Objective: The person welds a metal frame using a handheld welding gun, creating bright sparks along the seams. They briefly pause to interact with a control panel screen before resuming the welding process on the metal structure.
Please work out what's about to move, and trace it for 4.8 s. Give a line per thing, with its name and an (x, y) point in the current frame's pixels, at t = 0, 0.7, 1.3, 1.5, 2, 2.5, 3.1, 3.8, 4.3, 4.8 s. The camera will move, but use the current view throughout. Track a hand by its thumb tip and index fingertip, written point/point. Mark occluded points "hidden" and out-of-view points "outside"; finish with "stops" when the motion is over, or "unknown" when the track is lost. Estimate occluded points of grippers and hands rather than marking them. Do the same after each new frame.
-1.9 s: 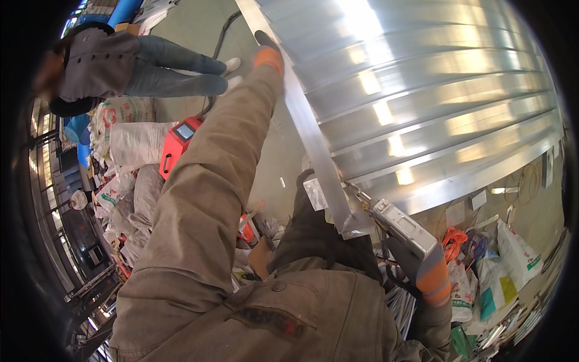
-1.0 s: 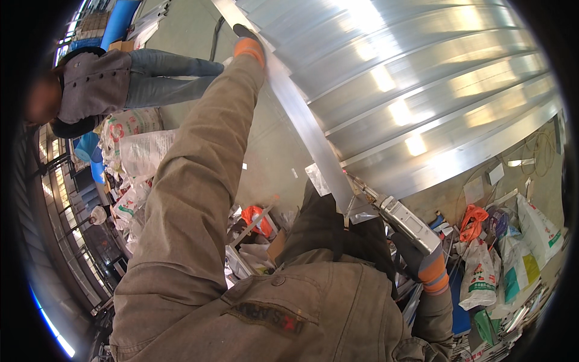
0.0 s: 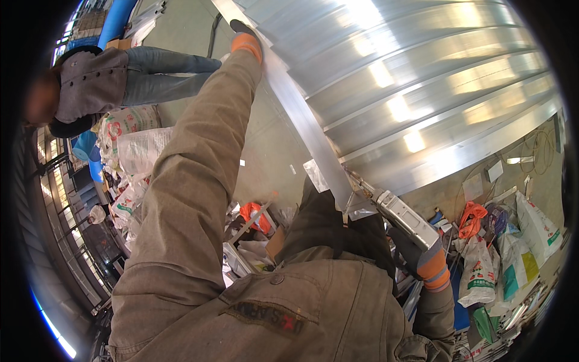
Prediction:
silver handheld welding gun: (397, 214) (399, 217) (403, 219) (406, 218) (410, 215) (382, 153) (375, 146) stops
left hand: (248, 55)/(238, 37) (249, 54)/(242, 49) (256, 51)/(243, 46) (259, 51)/(244, 45) (270, 50)/(250, 46) (263, 34)/(257, 49) (262, 33)/(256, 49) (253, 66)/(241, 48) (274, 41)/(256, 47) (267, 33)/(256, 47)
right hand: (396, 237)/(395, 223) (397, 246)/(396, 228) (401, 246)/(400, 228) (402, 245)/(401, 228) (406, 244)/(408, 224) (378, 183)/(378, 168) (371, 172)/(371, 153) stops

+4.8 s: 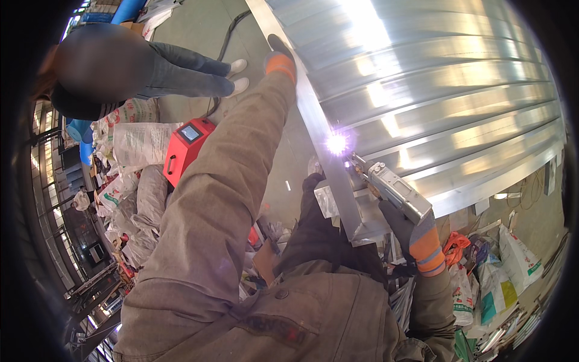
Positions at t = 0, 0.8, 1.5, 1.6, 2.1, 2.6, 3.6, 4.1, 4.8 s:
silver handheld welding gun: (391, 186) (393, 184) (398, 155) (396, 150) (382, 143) (380, 144) (380, 145) (382, 147) (382, 137)
left hand: (291, 50)/(275, 61) (286, 44)/(278, 61) (279, 42)/(282, 64) (279, 42)/(282, 64) (275, 42)/(281, 65) (277, 46)/(280, 68) (289, 56)/(276, 65) (291, 52)/(279, 67) (289, 58)/(276, 65)
right hand: (383, 207)/(384, 192) (387, 206)/(390, 193) (392, 182)/(393, 168) (390, 177)/(390, 166) (377, 166)/(378, 155) (374, 166)/(377, 155) (375, 166)/(377, 156) (376, 170)/(380, 160) (380, 157)/(385, 147)

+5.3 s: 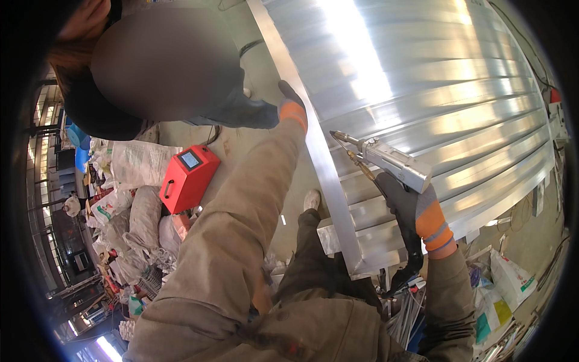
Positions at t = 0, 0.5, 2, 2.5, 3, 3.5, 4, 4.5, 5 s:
silver handheld welding gun: (386, 159) (377, 153) (374, 153) (375, 154) (376, 154) (377, 154) (380, 146) (376, 147) (375, 148)
left hand: (295, 119)/(287, 105) (295, 135)/(284, 109) (295, 110)/(289, 106) (296, 111)/(290, 108) (282, 82)/(296, 104) (282, 84)/(293, 101) (284, 83)/(292, 102) (284, 85)/(301, 105) (284, 80)/(297, 102)
right hand: (381, 178)/(382, 178) (371, 168)/(373, 168) (368, 171)/(371, 165) (369, 173)/(371, 163) (371, 173)/(372, 164) (371, 171)/(372, 164) (373, 161)/(376, 162) (370, 161)/(373, 163) (370, 165)/(372, 157)

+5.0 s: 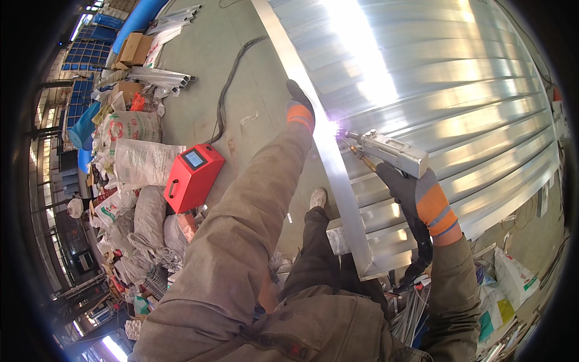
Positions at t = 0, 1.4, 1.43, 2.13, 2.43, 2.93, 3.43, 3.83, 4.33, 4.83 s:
right hand: (381, 170)/(384, 161) (385, 170)/(389, 169) (385, 169)/(389, 168) (391, 167)/(392, 171) (383, 166)/(385, 167) (383, 170)/(384, 162) (381, 169)/(383, 160) (381, 170)/(382, 160) (383, 172)/(385, 163) (384, 166)/(387, 163)

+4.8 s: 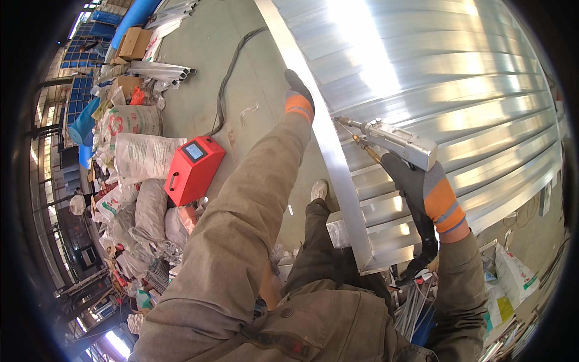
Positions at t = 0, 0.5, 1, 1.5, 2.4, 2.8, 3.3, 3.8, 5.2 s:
silver handheld welding gun: (392, 142) (401, 143) (385, 115) (379, 118) (377, 120) (377, 119) (378, 119) (376, 117) (382, 111)
left hand: (290, 71)/(304, 93) (295, 76)/(302, 90) (273, 35)/(274, 46) (274, 48)/(267, 40) unknown
right hand: (386, 159)/(389, 156) (399, 161)/(398, 158) (381, 131)/(382, 125) (375, 136)/(377, 128) (370, 138)/(374, 128) (372, 137)/(373, 126) (372, 137)/(373, 127) (372, 135)/(370, 118) (381, 125)/(380, 114)

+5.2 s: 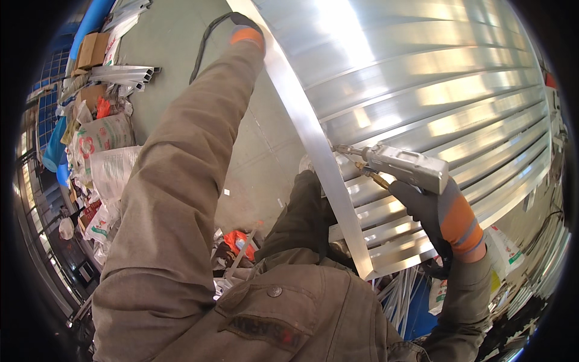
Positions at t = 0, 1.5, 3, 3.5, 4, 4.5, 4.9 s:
left hand: (260, 35)/(249, 34) (261, 33)/(248, 41) (254, 35)/(248, 30) (251, 37)/(243, 33) (252, 36)/(244, 34) (246, 41)/(243, 37) (251, 39)/(247, 33)

